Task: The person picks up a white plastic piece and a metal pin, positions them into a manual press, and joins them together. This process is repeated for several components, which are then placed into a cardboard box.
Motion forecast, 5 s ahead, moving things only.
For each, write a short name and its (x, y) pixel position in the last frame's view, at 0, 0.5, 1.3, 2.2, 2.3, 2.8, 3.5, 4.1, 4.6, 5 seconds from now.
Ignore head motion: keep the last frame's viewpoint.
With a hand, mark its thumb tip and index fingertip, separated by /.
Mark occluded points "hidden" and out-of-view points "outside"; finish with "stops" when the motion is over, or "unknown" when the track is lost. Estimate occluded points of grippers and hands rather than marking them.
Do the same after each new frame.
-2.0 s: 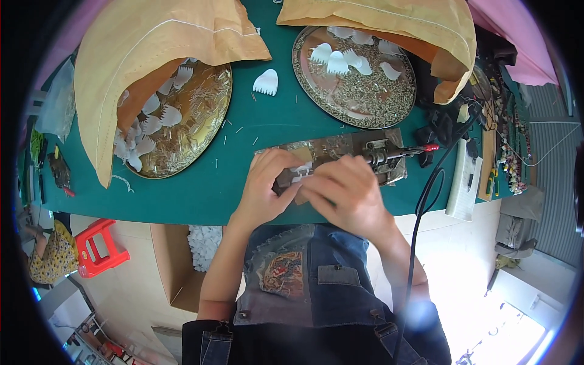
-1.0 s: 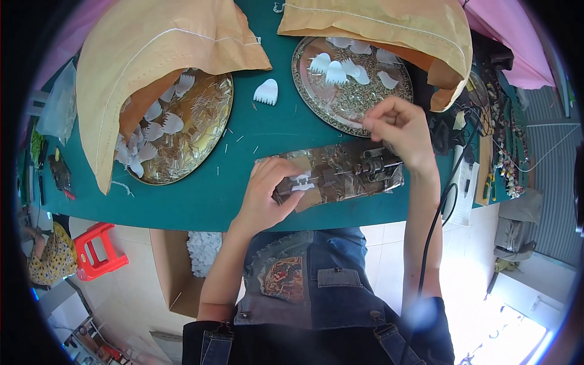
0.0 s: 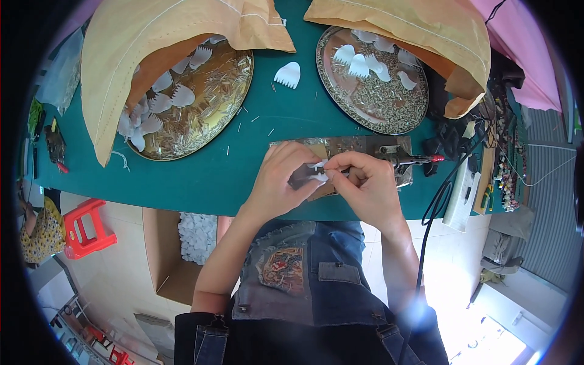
white plastic hair claw half: (318, 178) (320, 176) (314, 178) (314, 180) (314, 181) (313, 181) (318, 182) (318, 180) (315, 184) (336, 194)
left hand: (316, 182)/(315, 163) (319, 181)/(317, 163) (314, 180)/(316, 165) (316, 181)/(314, 168) (316, 182)/(314, 169) (313, 186)/(319, 170) (314, 186)/(320, 169) (314, 185)/(318, 168) (299, 187)/(311, 161) (298, 179)/(310, 160)
right hand: (332, 176)/(330, 168) (331, 171)/(329, 164) (323, 179)/(327, 173) (325, 177)/(329, 173) (324, 178)/(328, 175) (322, 177)/(328, 174) (326, 185)/(331, 176) (326, 187)/(328, 176) (324, 199)/(324, 192) (344, 206)/(348, 212)

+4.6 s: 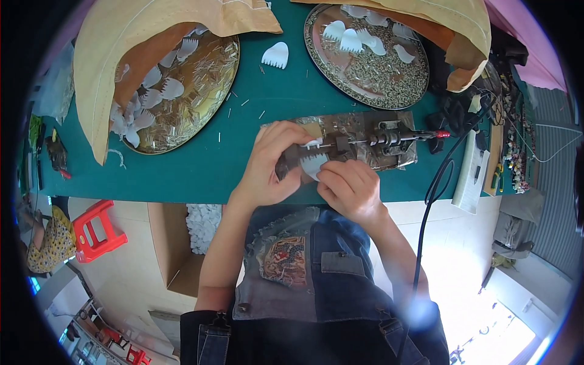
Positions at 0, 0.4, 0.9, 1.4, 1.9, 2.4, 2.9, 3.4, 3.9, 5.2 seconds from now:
white plastic hair claw half: (313, 165) (334, 175) (344, 187) (337, 185) (330, 183) (389, 137) (350, 147) (318, 156) (307, 160) (310, 156)
left hand: (296, 169)/(306, 142) (294, 161)/(305, 140) (297, 163)/(307, 142) (295, 163)/(305, 142) (297, 163)/(306, 141) (297, 163)/(308, 142) (312, 177)/(312, 138) (310, 162)/(309, 140) stops
right hand: (324, 182)/(322, 173) (343, 187)/(347, 193) (339, 192)/(337, 189) (310, 172)/(311, 161) (319, 169)/(329, 176) (382, 138)/(376, 108) (299, 162)/(275, 147) (322, 165)/(317, 141) (320, 165)/(315, 158) (392, 74)/(394, 66)

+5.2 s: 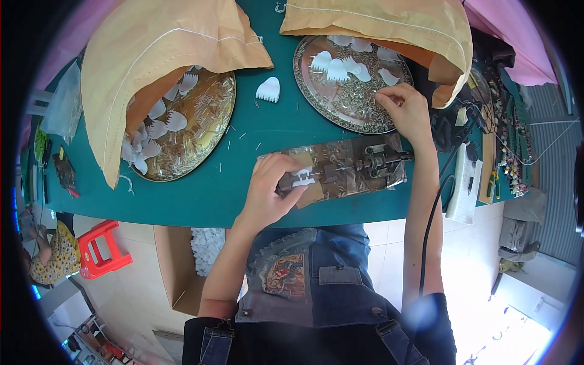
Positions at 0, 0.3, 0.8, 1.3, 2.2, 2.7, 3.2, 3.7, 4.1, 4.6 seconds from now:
small metal spring: (376, 93) (377, 92) (379, 95) (321, 169) (305, 176) stops
right hand: (378, 98)/(379, 90) (381, 96)/(378, 92) (382, 97)/(379, 94) (330, 166)/(329, 160) (313, 176)/(313, 174) (307, 184)/(310, 178) (306, 181)/(310, 180) (307, 179)/(312, 180) (305, 182)/(311, 183) (307, 187)/(314, 188)

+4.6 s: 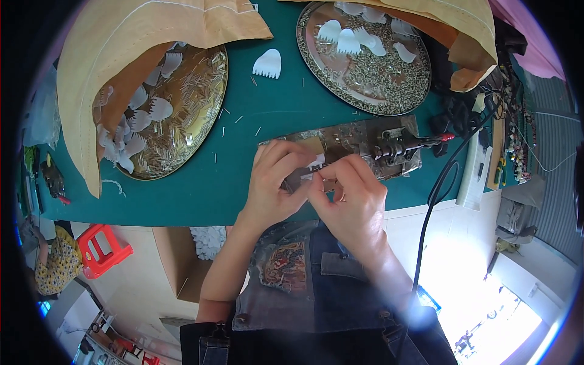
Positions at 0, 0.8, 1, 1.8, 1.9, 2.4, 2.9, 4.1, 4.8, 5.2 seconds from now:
right hand: (316, 178)/(325, 180) (320, 183)/(320, 170) (321, 186)/(321, 177) (318, 185)/(328, 190) (319, 185)/(328, 190) (319, 181)/(328, 188) (323, 179)/(323, 180) (326, 177)/(320, 176) (327, 174)/(325, 170) (330, 172)/(327, 167)

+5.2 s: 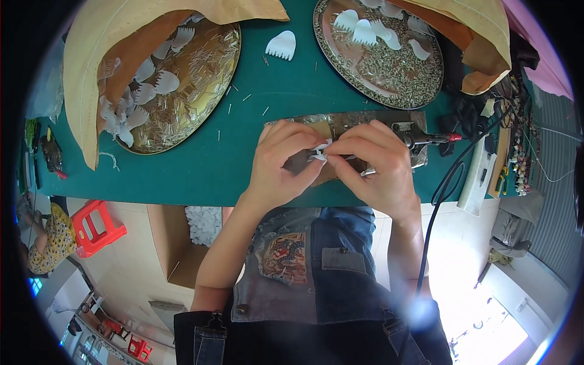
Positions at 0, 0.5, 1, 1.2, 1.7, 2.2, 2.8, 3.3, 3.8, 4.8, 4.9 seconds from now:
white plastic hair claw half: (318, 158) (317, 158) (317, 156) (317, 155) (325, 159) (327, 159) (324, 162) (321, 167) (320, 164) (329, 163) (329, 163)
left hand: (318, 161)/(317, 146) (318, 160)/(317, 145) (318, 159)/(310, 143) (317, 159)/(314, 149) (316, 163)/(318, 158) (321, 164)/(316, 160) (318, 163)/(312, 160) (314, 166)/(311, 165) (312, 165)/(309, 163) (320, 165)/(316, 163) (319, 165)/(315, 163)
right hand: (337, 158)/(335, 152) (333, 157)/(335, 150) (333, 158)/(334, 148) (331, 158)/(334, 149) (333, 158)/(333, 148) (337, 153)/(337, 145) (331, 178)/(336, 155) (327, 173)/(332, 155) (335, 166)/(335, 162) (339, 159)/(336, 155) (338, 159)/(335, 155)

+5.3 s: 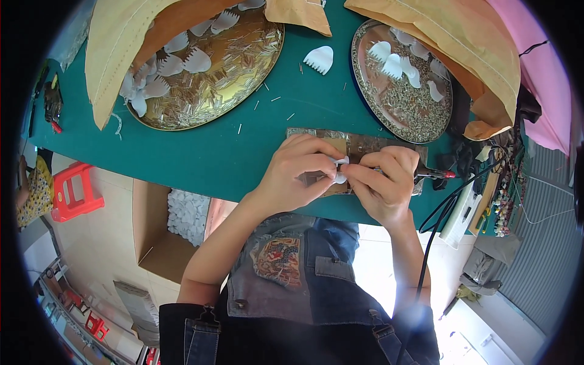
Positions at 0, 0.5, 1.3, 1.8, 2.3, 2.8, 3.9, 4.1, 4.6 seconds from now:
white plastic hair claw half: (340, 179) (340, 177) (338, 173) (338, 173) (336, 172) (330, 171) (337, 174) (342, 175) (346, 175)
white plastic hair claw half: (342, 161) (342, 160) (342, 159) (342, 159) (341, 159) (340, 160) (344, 162) (347, 162) (354, 166)
left hand: (329, 177)/(327, 176) (328, 177)/(328, 175) (331, 174)/(330, 168) (330, 174)/(330, 168) (332, 173)/(330, 167) (330, 174)/(327, 162) (333, 177)/(330, 163) (337, 176)/(334, 166) (341, 178)/(338, 164)
right hand: (347, 177)/(347, 170) (350, 174)/(348, 168) (351, 176)/(347, 166) (350, 174)/(347, 165) (351, 174)/(354, 166) (344, 167)/(354, 167) (347, 171)/(354, 170) (350, 173)/(357, 172) (355, 175)/(361, 172)

